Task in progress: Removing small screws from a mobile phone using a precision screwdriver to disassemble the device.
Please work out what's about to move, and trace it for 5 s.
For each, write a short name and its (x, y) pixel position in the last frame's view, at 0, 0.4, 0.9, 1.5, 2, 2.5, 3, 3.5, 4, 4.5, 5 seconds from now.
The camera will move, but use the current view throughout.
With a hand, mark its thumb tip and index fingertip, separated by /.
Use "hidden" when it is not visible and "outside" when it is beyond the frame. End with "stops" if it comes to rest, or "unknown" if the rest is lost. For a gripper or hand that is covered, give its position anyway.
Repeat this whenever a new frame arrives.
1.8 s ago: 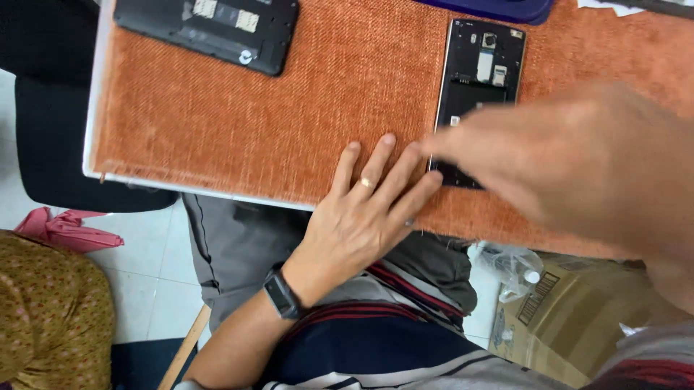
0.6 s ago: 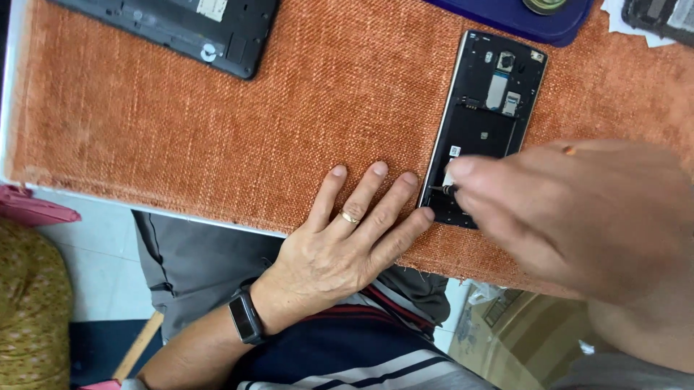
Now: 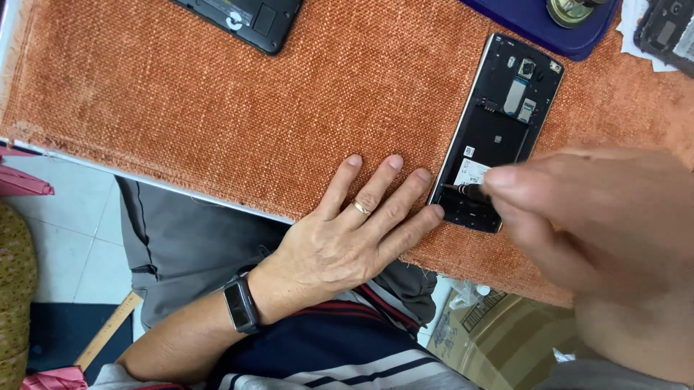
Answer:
black precision screwdriver: (479, 193) (473, 196) (490, 192) (509, 190) (525, 194) (491, 193) (493, 191) (517, 186) (482, 195) (496, 190) (483, 190)
right hand: (507, 197)/(532, 203) (498, 210)/(481, 188) (515, 192)/(493, 181) (503, 199)/(498, 159) (506, 200)/(513, 144) (506, 200)/(512, 220) (507, 196)/(524, 193) (514, 176)/(533, 160) (510, 215)/(503, 214) (507, 186)/(501, 151) (507, 189)/(517, 196)

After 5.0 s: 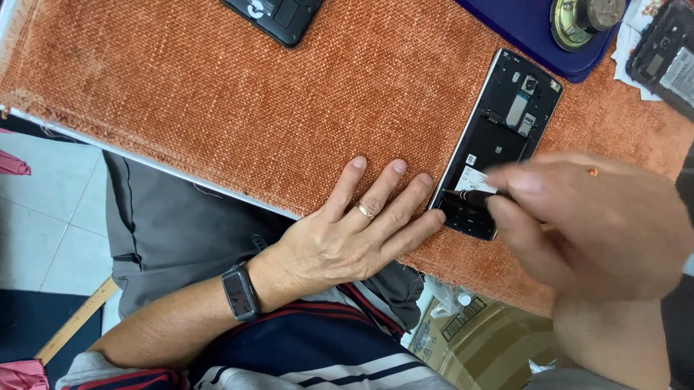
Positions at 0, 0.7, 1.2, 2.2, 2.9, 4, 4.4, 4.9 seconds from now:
black precision screwdriver: (484, 199) (483, 199) (498, 203) (466, 201) (481, 206) (498, 189) (514, 196) (536, 206)
left hand: (419, 237)/(443, 212) (422, 237)/(443, 212) (423, 238)/(442, 212) (419, 237)/(443, 212) (420, 236)/(445, 212) (419, 241)/(444, 216) (413, 248)/(449, 228) (380, 235)/(447, 223)
right hand: (507, 200)/(516, 207) (505, 196)/(529, 207) (500, 189)/(523, 218) (502, 219)/(496, 224) (495, 236)/(495, 225) (486, 218)/(484, 200) (498, 213)/(489, 198) (512, 194)/(526, 184)

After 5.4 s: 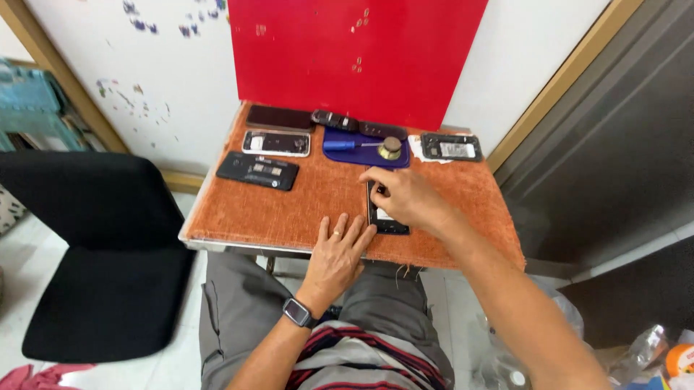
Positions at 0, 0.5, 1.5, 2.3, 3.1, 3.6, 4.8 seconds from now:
left hand: (361, 266)/(374, 226) (358, 263)/(372, 225) (353, 254)/(369, 229) (356, 246)/(368, 231) stops
right hand: (375, 194)/(360, 183) (367, 186)/(363, 178) (368, 183)/(365, 181) (374, 187)/(367, 184) (378, 193)/(369, 191) (373, 188)/(378, 186) (374, 188)/(375, 191)

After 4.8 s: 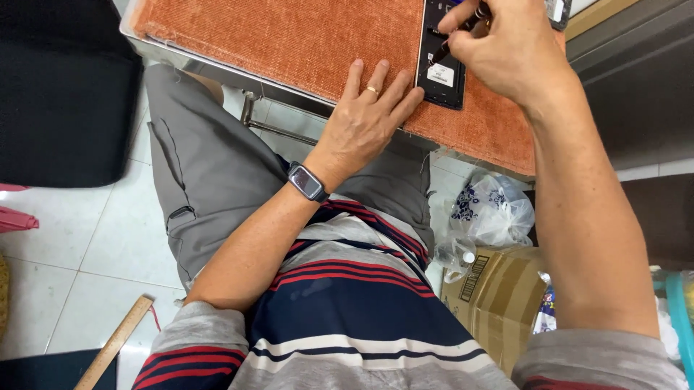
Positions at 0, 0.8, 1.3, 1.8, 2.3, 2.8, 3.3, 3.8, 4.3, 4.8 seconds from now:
right hand: (458, 22)/(461, 28) (459, 31)/(452, 19) (451, 23)/(464, 16) (457, 31)/(448, 23) (451, 20)/(457, 21) (462, 22)/outside (455, 22)/(449, 12) (453, 23)/(449, 10) (449, 27)/(440, 4) (457, 16)/outside

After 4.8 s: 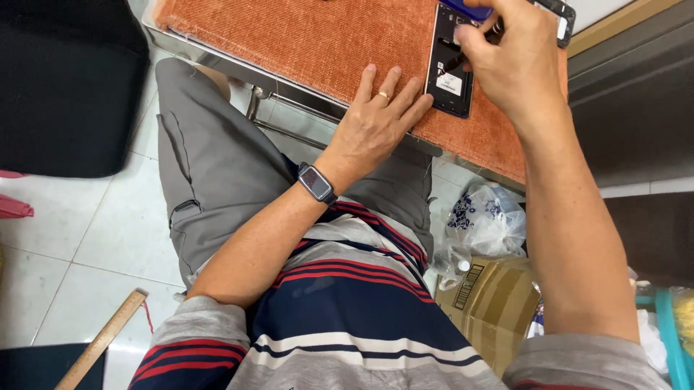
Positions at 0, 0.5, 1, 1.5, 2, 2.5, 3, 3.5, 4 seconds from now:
right hand: (473, 28)/(461, 5) (471, 42)/(454, 12) (465, 30)/(459, 15) (466, 35)/(456, 21) (464, 30)/(461, 12) (476, 46)/(455, 19) (468, 30)/(460, 11) (475, 39)/(460, 23) (465, 36)/(465, 22)

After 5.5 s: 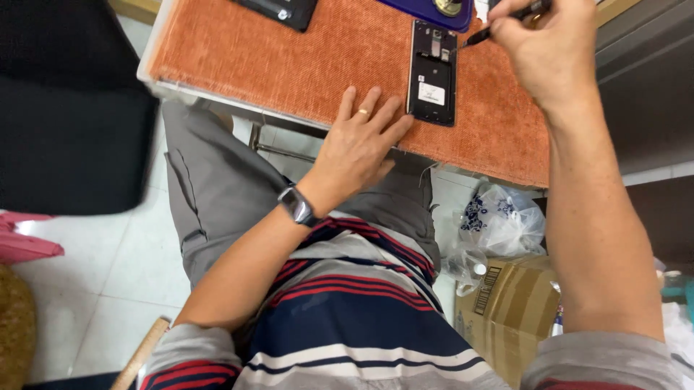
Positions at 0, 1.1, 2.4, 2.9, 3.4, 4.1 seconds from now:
black precision screwdriver: (503, 24) outside outside (534, 31) (520, 69) (480, 96)
left hand: (389, 161)/(410, 117) outside outside (395, 64)/(379, 66) (388, 105)/(395, 66) (409, 107)/(394, 74)
right hand: (491, 18)/(497, 6) outside outside unknown

